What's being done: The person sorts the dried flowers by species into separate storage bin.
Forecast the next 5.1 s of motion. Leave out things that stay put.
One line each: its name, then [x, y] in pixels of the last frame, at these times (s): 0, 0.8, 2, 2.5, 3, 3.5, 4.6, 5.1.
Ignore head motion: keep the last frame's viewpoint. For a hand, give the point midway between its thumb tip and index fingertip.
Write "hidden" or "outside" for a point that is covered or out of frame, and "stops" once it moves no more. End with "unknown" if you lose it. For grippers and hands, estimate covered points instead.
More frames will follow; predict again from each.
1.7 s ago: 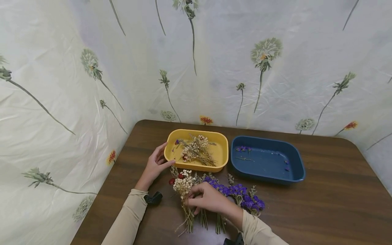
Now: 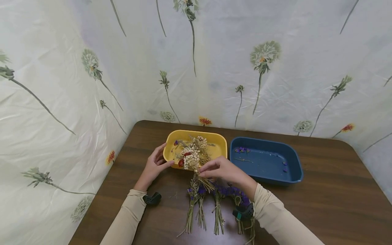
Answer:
white and red dried flower bunch: [197, 169] [200, 156] [193, 158] stops
left hand: [179, 150] [179, 150] [179, 151] [179, 151] [180, 151] [179, 152] [192, 182] [201, 200]
right hand: [207, 171] [213, 153] [208, 161] [215, 152] [249, 143] [304, 153] [299, 165] [299, 165]

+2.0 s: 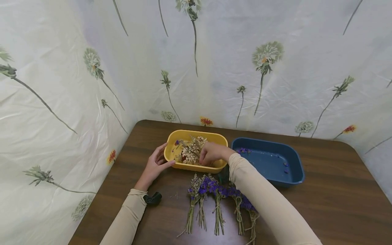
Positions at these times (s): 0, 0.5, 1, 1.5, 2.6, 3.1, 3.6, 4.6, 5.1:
purple dried flower bunch: [193, 203] [193, 203] [193, 203] [193, 203] [193, 203] [193, 203] [190, 197] [189, 197] [187, 193]
left hand: [179, 151] [180, 151] [180, 151] [180, 152] [192, 182] [201, 200] [200, 194] [197, 196] [195, 192]
right hand: [209, 162] [216, 152] [251, 144] [305, 155] [301, 167] stops

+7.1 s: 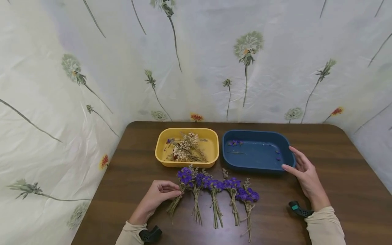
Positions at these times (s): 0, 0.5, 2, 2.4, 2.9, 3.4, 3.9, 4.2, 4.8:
purple dried flower bunch: [181, 190] [190, 185] [235, 151] [243, 149] [250, 147] [250, 150] [250, 154] stops
left hand: [189, 188] [198, 182] [241, 152] [250, 149] [256, 147] [256, 150] [255, 153] [254, 153] [256, 146]

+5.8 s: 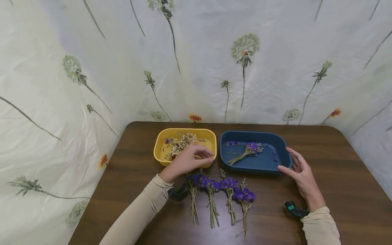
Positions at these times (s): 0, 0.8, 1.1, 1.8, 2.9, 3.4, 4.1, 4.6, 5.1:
purple dried flower bunch: [194, 193] [194, 193] [193, 193] [193, 192] [195, 192] [195, 192] [196, 190] [198, 187] [205, 179]
left hand: [220, 157] [201, 185] [202, 193] [202, 192] [203, 191] [204, 190] [204, 189] [206, 185] [213, 178]

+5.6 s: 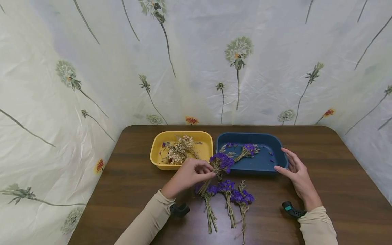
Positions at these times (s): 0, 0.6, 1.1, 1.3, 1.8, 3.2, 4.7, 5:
purple dried flower bunch: [214, 174] [228, 161] [237, 156] [241, 155] [250, 155] [251, 162] stops
left hand: [222, 172] [234, 161] [243, 155] [247, 154] [254, 155] [254, 158] [219, 181] [215, 192]

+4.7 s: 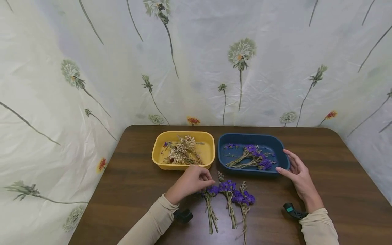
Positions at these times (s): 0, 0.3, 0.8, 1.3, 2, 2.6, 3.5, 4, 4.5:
purple dried flower bunch: [208, 201] [208, 201] [206, 205] [203, 203] [201, 201] [201, 200] [201, 198] [203, 195] [207, 188]
left hand: [221, 181] [216, 192] [214, 198] [210, 197] [208, 198] [207, 196] [207, 193] [209, 192] [213, 186]

